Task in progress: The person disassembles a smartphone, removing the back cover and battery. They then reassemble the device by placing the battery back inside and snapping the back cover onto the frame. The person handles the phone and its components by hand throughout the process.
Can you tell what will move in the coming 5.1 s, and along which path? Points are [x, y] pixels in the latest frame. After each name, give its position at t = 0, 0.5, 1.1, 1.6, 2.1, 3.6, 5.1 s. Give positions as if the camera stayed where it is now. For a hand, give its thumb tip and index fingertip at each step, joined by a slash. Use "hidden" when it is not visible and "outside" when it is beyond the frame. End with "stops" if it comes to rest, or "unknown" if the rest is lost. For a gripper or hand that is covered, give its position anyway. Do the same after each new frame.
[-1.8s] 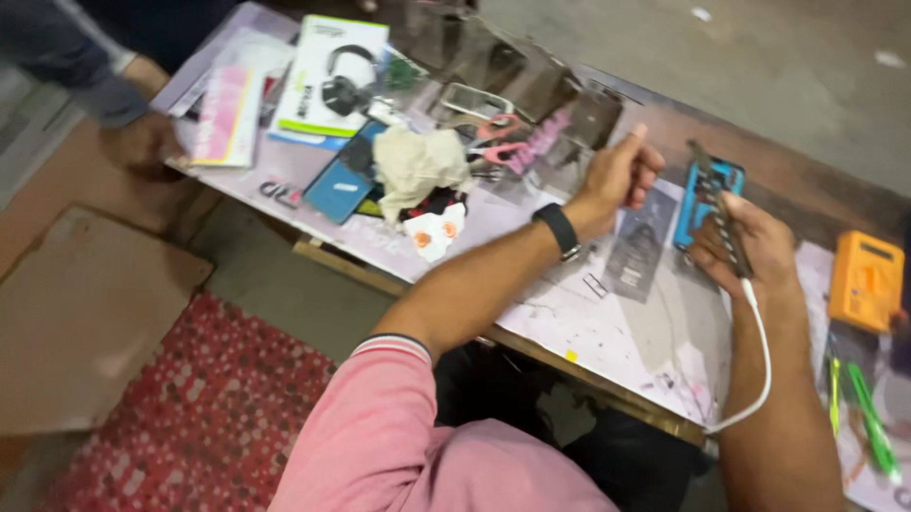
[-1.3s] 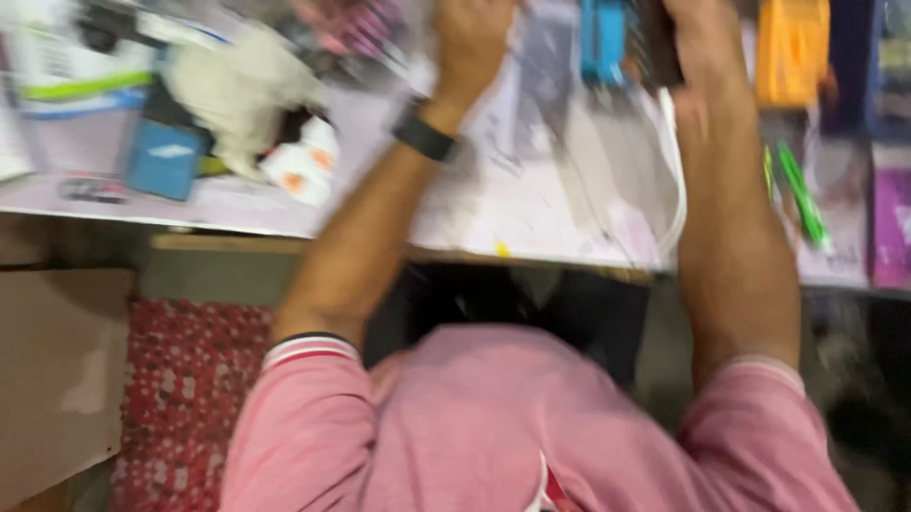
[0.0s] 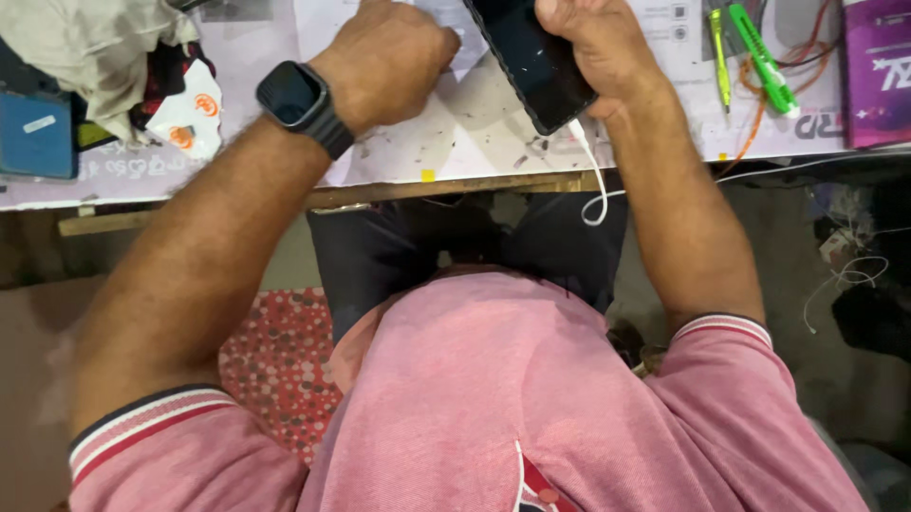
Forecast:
black smartphone body: [527, 54] [511, 41] [522, 56] [530, 53] [529, 52] [516, 35] [542, 69]
small black SIM tray: [433, 65] [433, 49] [432, 25] outside outside hidden hidden
white charging cable: [598, 202] [606, 212] [591, 223] [577, 216] [569, 216] [574, 204] [567, 225]
left hand: [419, 65]/[439, 61] [404, 83]/[424, 86] [402, 17]/[403, 29] outside outside [454, 22]/[420, 27] outside
right hand: [540, 7]/[528, 12] [545, 0]/[511, 11] [556, 12]/[510, 31] [553, 16]/[498, 31] [554, 15]/[506, 17] [525, 17]/outside [563, 33]/outside

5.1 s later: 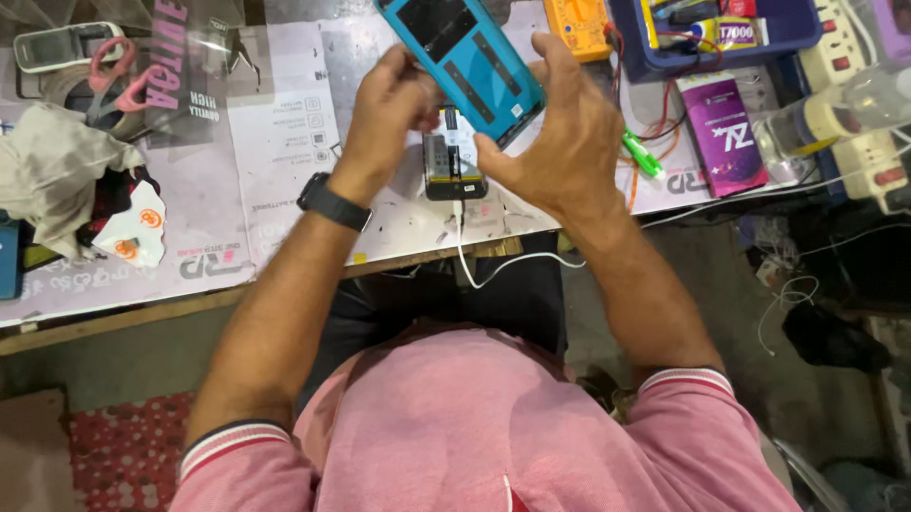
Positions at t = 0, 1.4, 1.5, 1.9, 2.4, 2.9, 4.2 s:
teal phone back cover: [461, 60] [421, 71] [413, 68] [397, 29] [388, 27] [390, 40] [380, 63]
dark metal tweezers: hidden [643, 187] [650, 195] [585, 178] [572, 183] [561, 183] [635, 139]
left hand: [439, 69]/[445, 52] outside/[437, 42] outside/[434, 35] outside/[419, 3] outside/[416, 25] outside/[413, 40] outside/[411, 28]
right hand: [477, 130]/[539, 33] [650, 157]/[655, 148] [652, 153]/[661, 140] [562, 170]/[574, 157] [551, 160]/[567, 155] [545, 165]/[562, 161] [624, 152]/[640, 131]

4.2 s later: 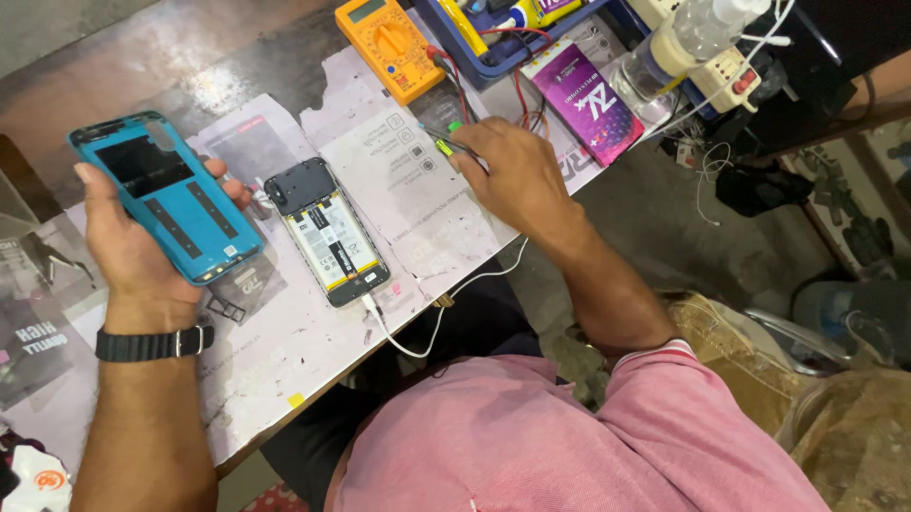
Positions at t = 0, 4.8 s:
teal phone back cover: [168, 199] [192, 47]
left hand: [65, 170]/[181, 149] [227, 87]/[274, 61]
right hand: [453, 160]/[455, 136] [64, 445]/[1, 452]

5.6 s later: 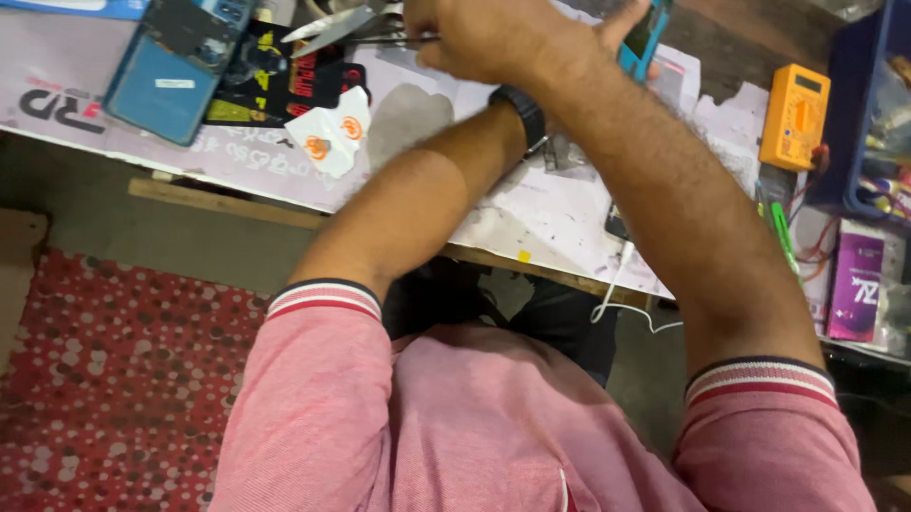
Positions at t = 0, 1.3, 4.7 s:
teal phone back cover: [645, 36] [609, 75] [661, 82]
dark metal tweezers: hidden [881, 232] [830, 218]
left hand: outside/[648, 40] outside/[632, 56] [661, 15]/[717, 56]

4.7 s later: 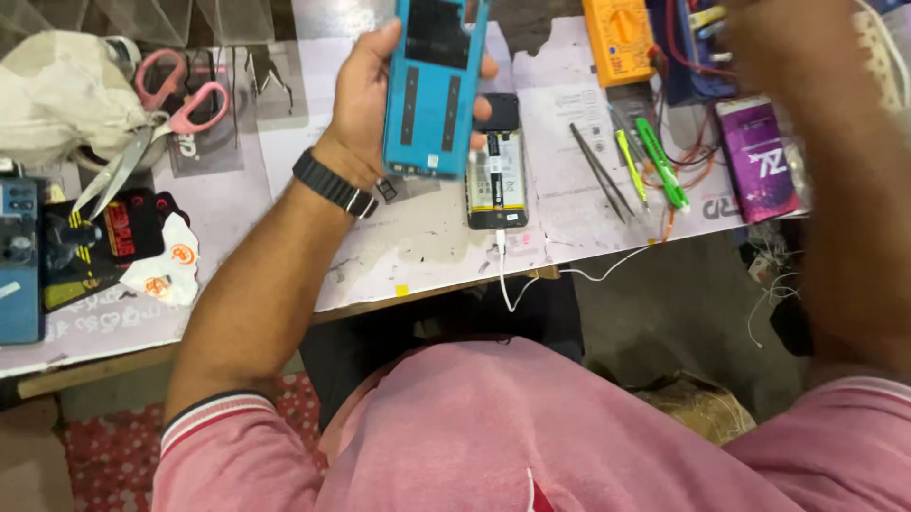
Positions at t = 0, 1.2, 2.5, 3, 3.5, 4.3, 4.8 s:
teal phone back cover: [434, 82] [468, 110] [459, 108] [456, 117] [439, 105] [435, 113] [448, 104]
blue cleaning brush: hidden [520, 39] [480, 90] [473, 65] [415, 157] [522, 146] [655, 73]
left hand: [391, 24]/[473, 33] [463, 67]/[522, 79] [436, 24]/[509, 75] [444, 36]/[498, 88] [430, 42]/[480, 87] [423, 39]/[478, 87] [422, 27]/[491, 57]
right hand: [672, 24]/[649, 12] [545, 50]/[524, 41] [523, 78]/[502, 72] [502, 104]/[476, 88] [459, 163]/[431, 154] [490, 148]/[478, 139] [542, 84]/[519, 89]

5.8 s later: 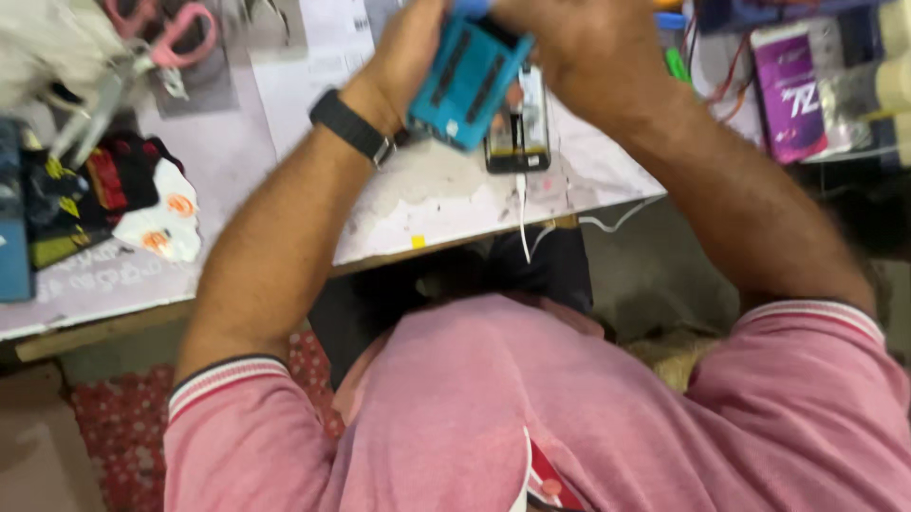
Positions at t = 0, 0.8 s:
black smartphone body: [520, 121] [500, 76]
blue cleaning brush: [477, 7] [611, 79]
right hand: [541, 43]/[509, 33] [496, 130]/[546, 63]

